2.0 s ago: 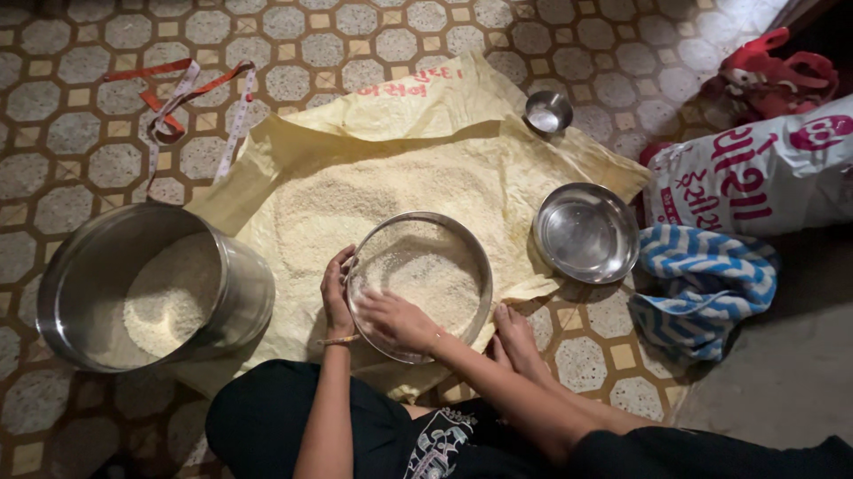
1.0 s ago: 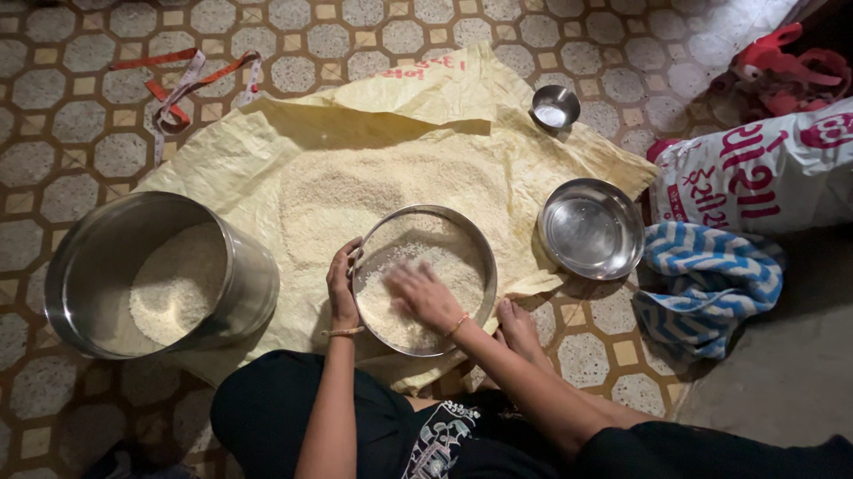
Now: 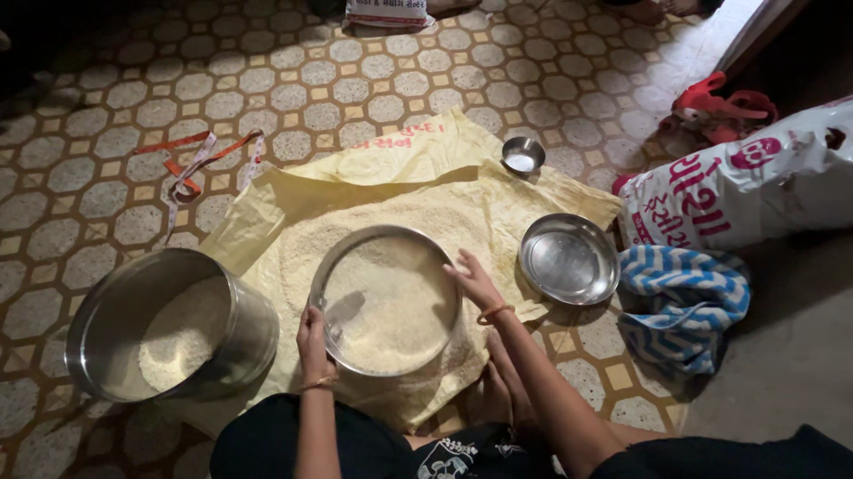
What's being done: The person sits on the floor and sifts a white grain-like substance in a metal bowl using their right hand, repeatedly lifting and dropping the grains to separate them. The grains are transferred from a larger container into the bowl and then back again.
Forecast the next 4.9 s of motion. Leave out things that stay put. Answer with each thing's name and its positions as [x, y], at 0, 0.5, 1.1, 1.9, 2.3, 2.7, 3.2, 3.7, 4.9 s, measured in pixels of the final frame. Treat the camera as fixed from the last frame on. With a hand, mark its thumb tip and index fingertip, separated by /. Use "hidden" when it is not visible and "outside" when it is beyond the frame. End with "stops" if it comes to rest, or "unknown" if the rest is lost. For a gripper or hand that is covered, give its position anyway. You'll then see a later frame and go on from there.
round metal sieve: [386, 301] [379, 302] [399, 297] [440, 321] stops
left hand: [315, 306]/[323, 299] [322, 306]/[331, 304] [334, 311]/[336, 303] [377, 311]/[376, 289] [381, 312]/[376, 289] stops
right hand: [449, 268]/[460, 252] [454, 276]/[446, 279] [476, 259]/[455, 279] [473, 265]/[474, 251] [402, 349]/[391, 340] [425, 286]/[442, 267] [428, 306]/[419, 306] [449, 293]/[447, 282] [459, 281]/[442, 278]

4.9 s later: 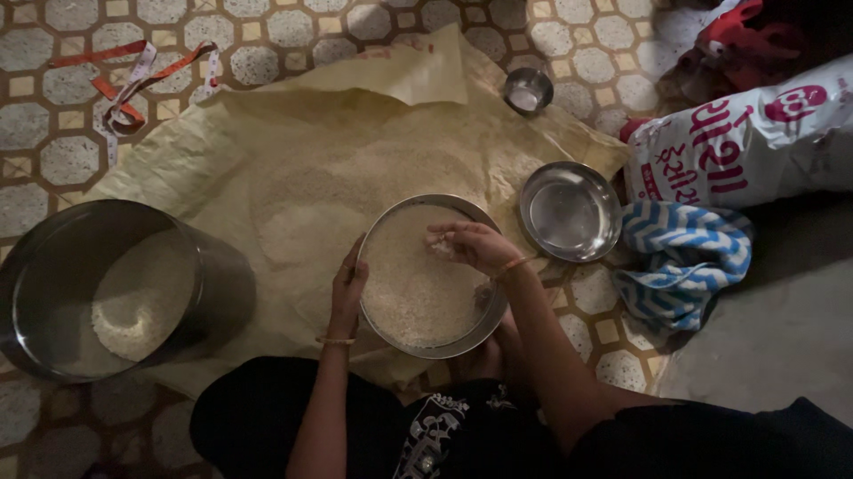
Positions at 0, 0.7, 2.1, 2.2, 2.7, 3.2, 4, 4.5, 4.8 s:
right hand: [452, 232]/[432, 228] [456, 235]/[457, 226] [389, 266]/[399, 242] [362, 284]/[361, 261] [420, 247]/[417, 247] [372, 295]/[372, 286] [390, 313]/[379, 308] [419, 314]/[407, 314] [439, 228]/[431, 220]

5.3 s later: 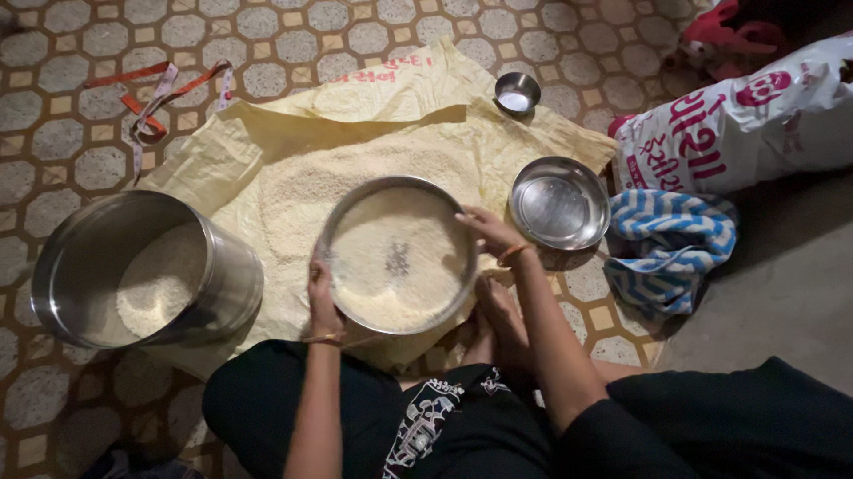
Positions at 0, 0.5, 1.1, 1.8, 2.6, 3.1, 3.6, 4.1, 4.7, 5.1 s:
round metal sieve: [397, 255] [412, 229] [346, 216] [3, 174] [209, 121] [446, 174] [422, 202] [405, 218] [401, 237] [409, 199]
left hand: [323, 259]/[326, 242] [366, 260]/[336, 237] [281, 250]/[248, 235] [274, 252]/[302, 233] [314, 261]/[315, 256] [354, 268]/[329, 265] [399, 212]/[390, 195] [292, 252]/[311, 241] [294, 241]/[335, 212] [291, 250]/[323, 228]
right hand: [456, 217]/[460, 211] [479, 203]/[466, 212] [399, 255]/[396, 255] [111, 226]/[119, 158] [314, 190]/[335, 142] [462, 195]/[497, 172] [450, 210]/[474, 195] [467, 208]/[463, 210] [473, 208]/[465, 215] [480, 196]/[473, 199]

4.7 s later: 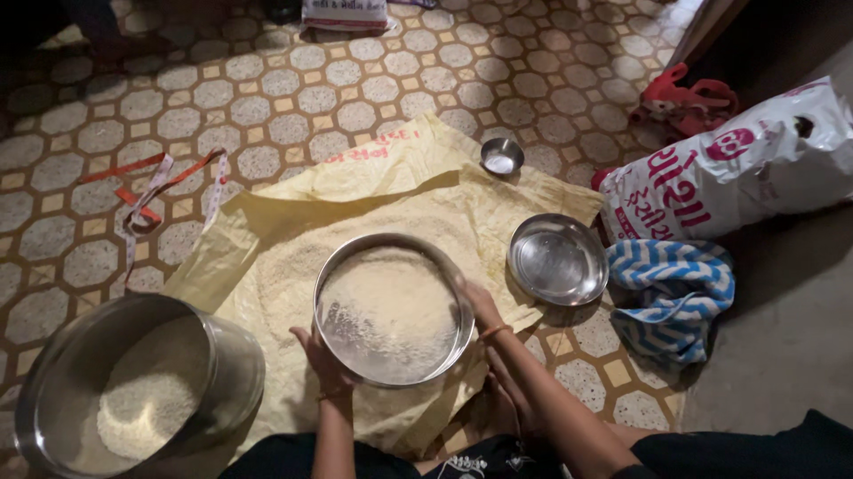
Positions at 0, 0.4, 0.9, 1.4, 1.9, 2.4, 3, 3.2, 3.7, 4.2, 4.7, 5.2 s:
round metal sieve: [395, 310] [400, 272] [409, 303] [421, 333] stops
left hand: [288, 326]/[328, 292] [286, 335]/[316, 308] [298, 335]/[326, 315] [359, 327]/[354, 305] [359, 340]/[353, 305] [362, 330]/[357, 304] [360, 327]/[359, 302] [361, 327]/[359, 301] stops
right hand: [461, 275]/[454, 281] [467, 263]/[461, 264] [474, 269]/[473, 280] [473, 290]/[470, 293] [469, 263]/[469, 266] [381, 374]/[374, 365] [374, 350]/[370, 318] [380, 367]/[376, 360] [432, 321]/[425, 317] [441, 296]/[430, 287] [441, 297]/[433, 283] [432, 287]/[435, 284]

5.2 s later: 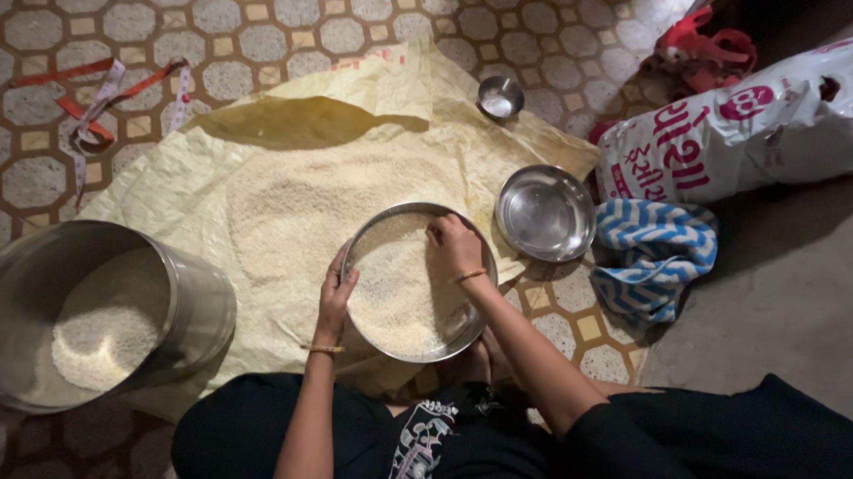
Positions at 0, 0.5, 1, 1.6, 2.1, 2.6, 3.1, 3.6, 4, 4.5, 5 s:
left hand: [357, 270]/[350, 240] [355, 270]/[349, 240] [356, 270]/[349, 241] [357, 270]/[349, 241] [356, 272]/[349, 243] [355, 273]/[348, 243] [355, 273]/[348, 244] [351, 268]/[345, 241] [350, 271]/[344, 242] [356, 269]/[348, 241] [337, 269]/[347, 243]
right hand: [428, 232]/[431, 228] [431, 227]/[437, 225] [527, 201]/[535, 193] [427, 228]/[434, 225] [427, 231]/[436, 228] [438, 225]/[447, 224] [470, 208]/[473, 207] [374, 299]/[365, 296] [409, 255]/[406, 253] [378, 284]/[362, 265] [435, 318]/[417, 313]

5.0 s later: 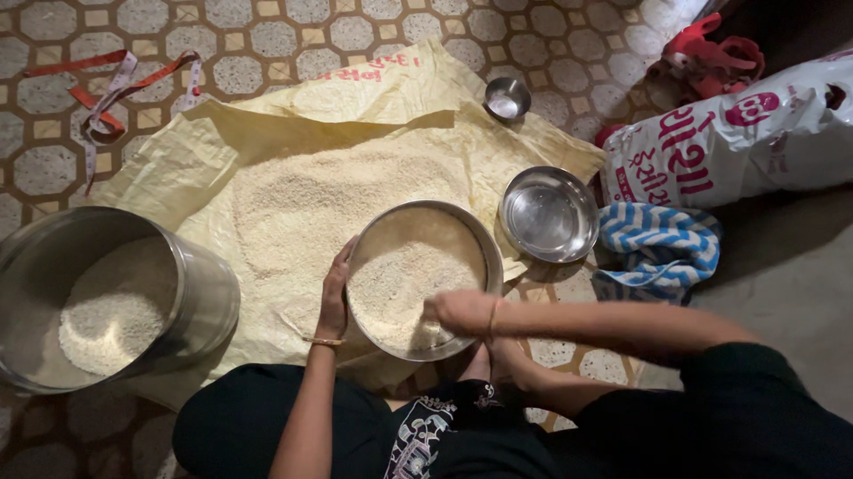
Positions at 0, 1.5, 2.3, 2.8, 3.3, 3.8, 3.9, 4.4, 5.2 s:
left hand: [345, 264]/[354, 240] [362, 277]/[353, 241] [359, 276]/[354, 241] [359, 275]/[353, 240] [360, 279]/[355, 242] [359, 282]/[351, 243] stops
right hand: [440, 317]/[422, 312] [458, 310]/[447, 308] [435, 304]/[422, 301] [423, 327]/[413, 327] [395, 313]/[380, 314] [416, 316]/[411, 322] [424, 283]/[414, 285] [445, 263]/[440, 272] [416, 305]/[410, 315]

